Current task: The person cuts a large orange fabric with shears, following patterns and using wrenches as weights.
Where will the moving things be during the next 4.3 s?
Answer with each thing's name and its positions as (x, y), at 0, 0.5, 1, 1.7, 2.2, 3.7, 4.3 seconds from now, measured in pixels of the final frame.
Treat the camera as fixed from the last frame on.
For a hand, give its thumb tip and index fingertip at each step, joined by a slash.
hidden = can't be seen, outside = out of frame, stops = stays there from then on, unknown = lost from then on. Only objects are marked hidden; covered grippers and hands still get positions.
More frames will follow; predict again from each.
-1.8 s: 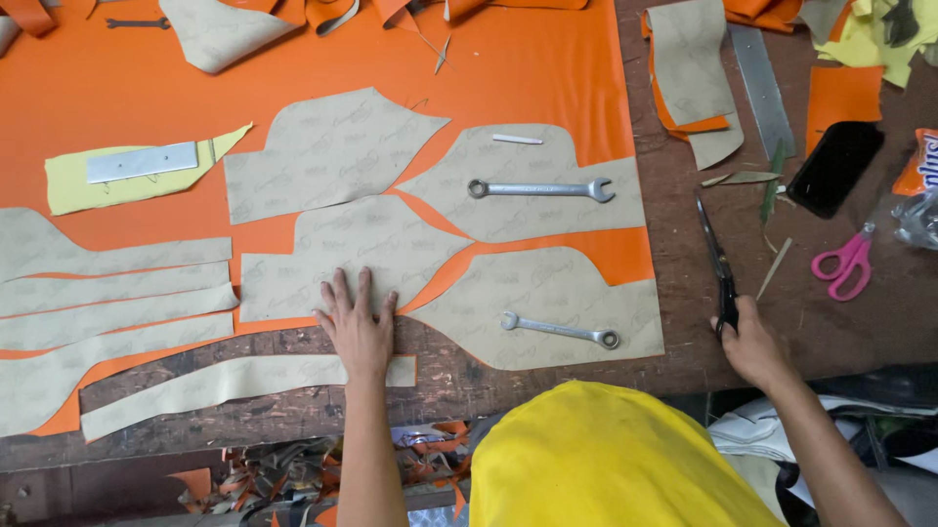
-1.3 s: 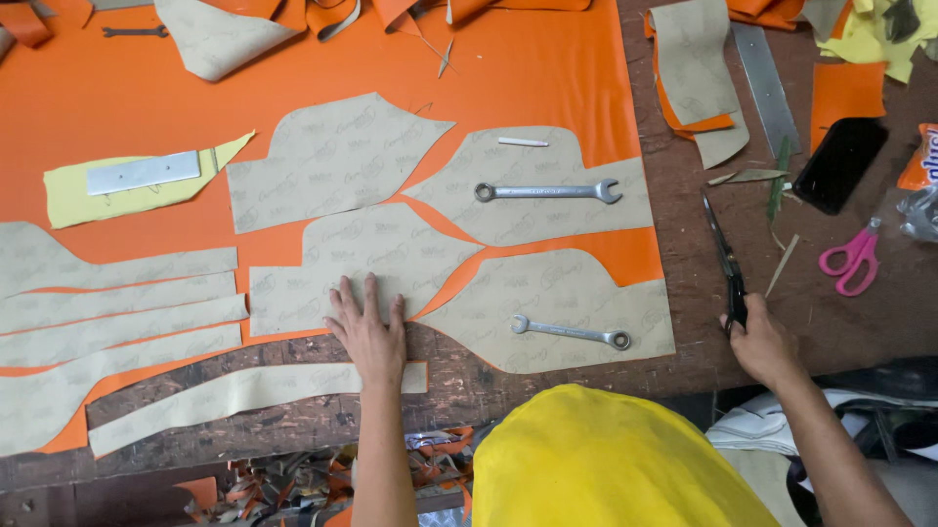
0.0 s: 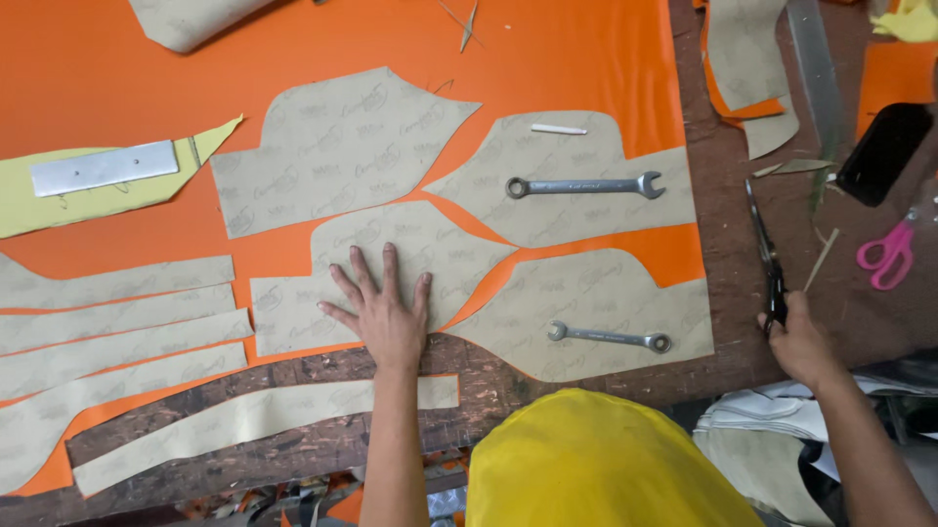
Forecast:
large black shears: (771, 263) (765, 259) (761, 264) (773, 272) (762, 280) (856, 268) (830, 276)
orange fabric offcut strip: (660, 250) (660, 250) (660, 250) (660, 250) (660, 250) (717, 278) (718, 283)
left hand: (426, 277)/(388, 247) (428, 278)/(389, 247) (424, 278)/(385, 246) (412, 261)/(376, 227) (510, 317)/(496, 277) (766, 320)/(754, 294) (775, 324)/(767, 311)
right hand: (764, 316)/(783, 301) (758, 311)/(777, 300) (754, 318)/(773, 304) (768, 328)/(787, 315) (758, 335)/(776, 324) (935, 276)/(888, 276) (920, 281)/(874, 278)

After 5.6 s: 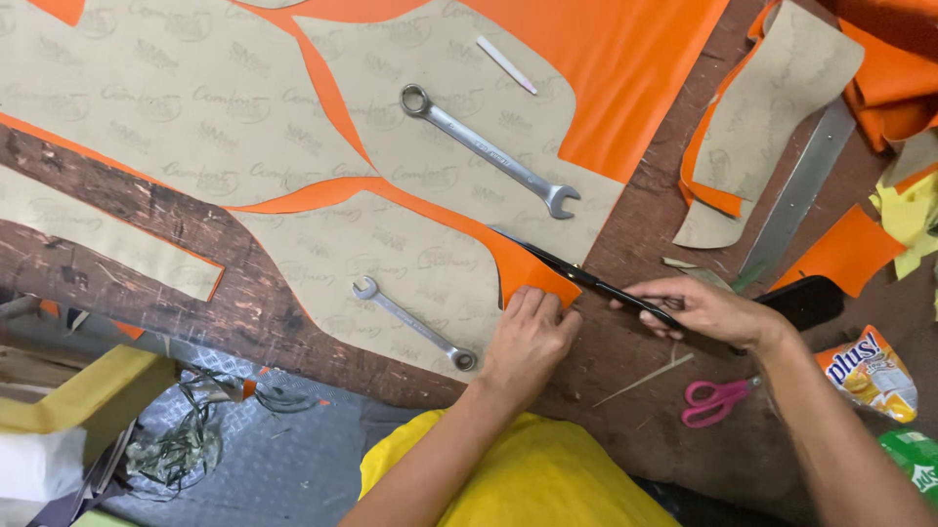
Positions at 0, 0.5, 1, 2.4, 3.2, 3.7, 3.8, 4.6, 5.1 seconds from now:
large black shears: (589, 281) (562, 261) (535, 247) (471, 257) (452, 251) (431, 238) (429, 236) (405, 214) (405, 192)
orange fabric offcut strip: (520, 271) (515, 271) (510, 274) (464, 310) (444, 321) (430, 319) (429, 316) (421, 330) (423, 336)
left hand: (560, 332)/(561, 329) (559, 341)/(561, 334) (559, 345)/(556, 342) (488, 390)/(496, 383) (451, 403)/(462, 399) (431, 403)/(451, 402) (430, 402)/(451, 402) (421, 408)/(428, 408) (424, 411)/(442, 410)
right hand: (643, 320)/(616, 305) (620, 302)/(594, 289) (594, 290)/(568, 275) (516, 314)/(492, 293) (486, 329)/(466, 293) (463, 321)/(438, 285) (460, 322)/(434, 283) (435, 284)/(414, 264) (442, 264)/(422, 241)

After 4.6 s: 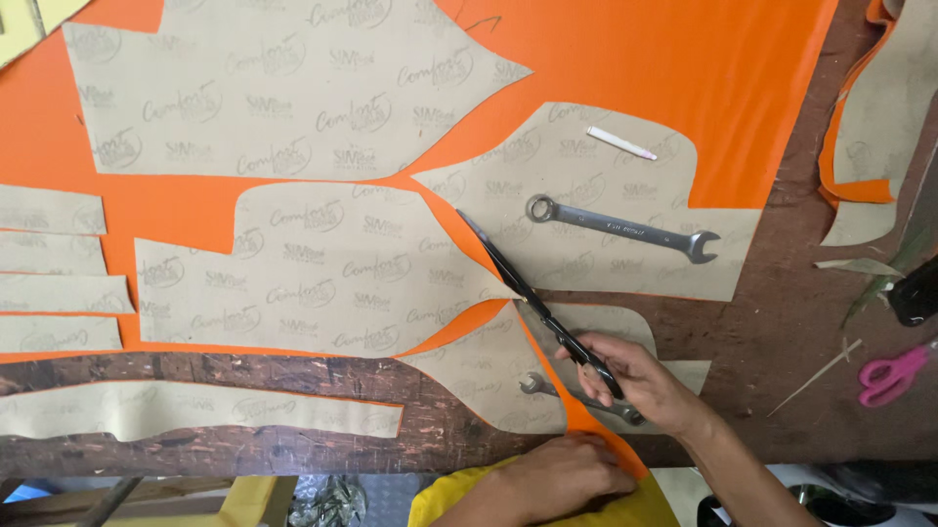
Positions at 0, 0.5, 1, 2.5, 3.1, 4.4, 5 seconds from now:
large black shears: (536, 306) (532, 285) (516, 273) (829, 228) (826, 216) (791, 212) (787, 216)
orange fabric offcut strip: (577, 413) (577, 415) (564, 415) (567, 337) stops
left hand: (607, 497)/(611, 493) (608, 496)/(623, 491) (586, 499)/(603, 494) (658, 248)/(622, 154) (653, 253)/(628, 158) (646, 248)/(633, 162) (633, 247)/(636, 166)
right hand: (589, 373)/(560, 355) (593, 353)/(562, 331) (581, 338)/(556, 311) (937, 277)/(875, 262) (926, 241)/(873, 229) (886, 241)/(838, 217) (880, 241)/(831, 221)

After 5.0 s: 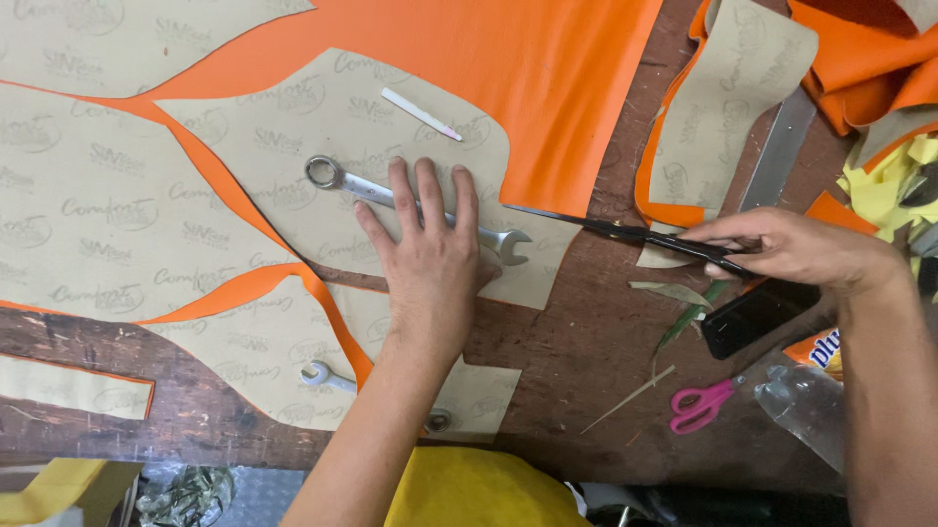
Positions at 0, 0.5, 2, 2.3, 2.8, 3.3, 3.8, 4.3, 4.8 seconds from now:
large black shears: (636, 236) (629, 238) (560, 289) (554, 299) (527, 313) (504, 314) (497, 320) (494, 313) (481, 318)
left hand: (463, 258)/(456, 171) (464, 255)/(454, 170) (462, 266)/(472, 156) (460, 263)/(470, 151) stops
right hand: (709, 268)/(674, 244) (702, 275)/(668, 252) (595, 363)/(587, 319) (584, 377)/(580, 335) (547, 408)/(538, 372) (517, 406)/(506, 376) (508, 409)/(489, 381) (504, 402)/(485, 372) (480, 406)/(465, 372)

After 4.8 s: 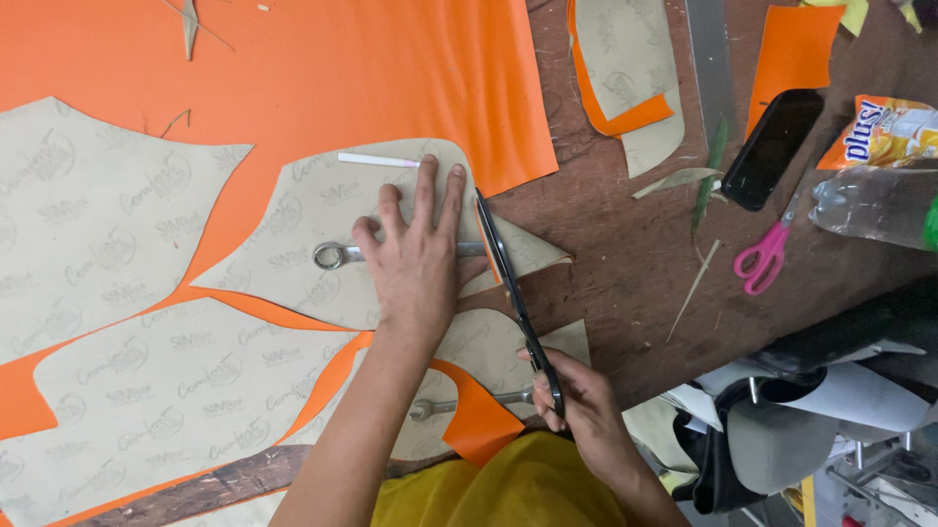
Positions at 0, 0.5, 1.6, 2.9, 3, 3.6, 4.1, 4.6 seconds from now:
large black shears: (519, 305) (515, 293) (518, 267) (572, 202) (576, 193) (596, 165) (600, 144) (613, 132)
white marking pencil: (378, 160) (378, 160) (378, 160) (367, 114) (365, 119) (387, 154) (392, 146) (392, 146)
left hand: (483, 268)/(454, 170) (485, 267)/(453, 173) (490, 268)/(457, 170) (462, 206)/(420, 136) (450, 194)/(412, 134) (443, 198)/(395, 142) (451, 196)/(398, 132) (459, 192)/(408, 129)
right hand: (543, 382)/(521, 356) (544, 371)/(521, 345) (553, 342)/(531, 320) (644, 261)/(609, 236) (651, 249)/(614, 224) (671, 204)/(635, 186) (682, 170)/(645, 149) (706, 145)/(670, 140)

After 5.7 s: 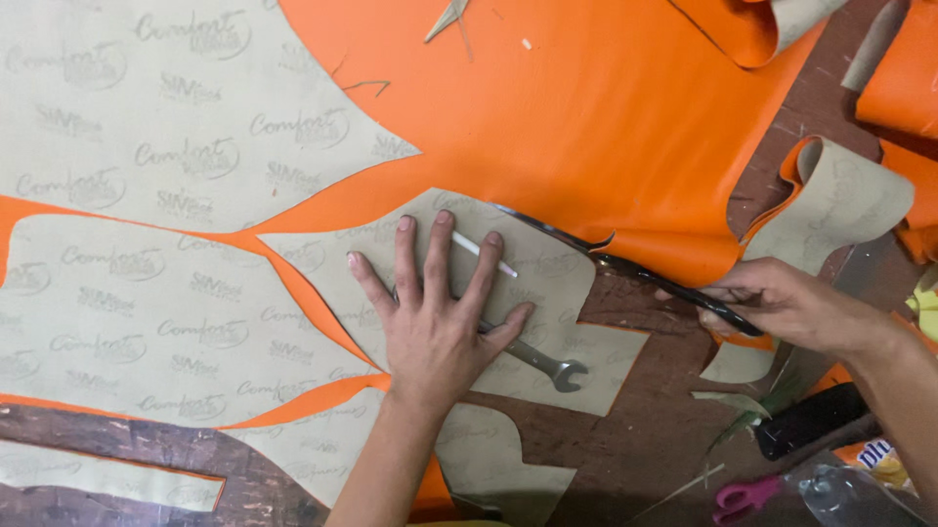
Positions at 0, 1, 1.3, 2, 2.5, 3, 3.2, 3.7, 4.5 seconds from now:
large black shears: (623, 266) (607, 237) (618, 163) (648, 107) (646, 108) (641, 127) (641, 132) (627, 141) (555, 205)
large orange fabric sheet: (572, 110) (543, 91) (488, 92) (506, 89) (506, 83) (507, 78) (506, 81) (504, 81) (442, 78)
left hand: (525, 308)/(493, 240) (532, 307)/(499, 239) (532, 307)/(501, 242) (529, 297)/(502, 235) (531, 295)/(500, 233) (501, 293)/(481, 231) (422, 294)/(379, 242) (415, 300)/(357, 254) (410, 298)/(353, 254)
right hand: (709, 317)/(676, 298) (716, 271)/(688, 252) (747, 166)/(677, 149) (747, 124)/(680, 117) (755, 123)/(688, 115) (733, 139)/(671, 129) (729, 139)/(667, 129) (737, 142)/(675, 129) (659, 219)/(610, 192)

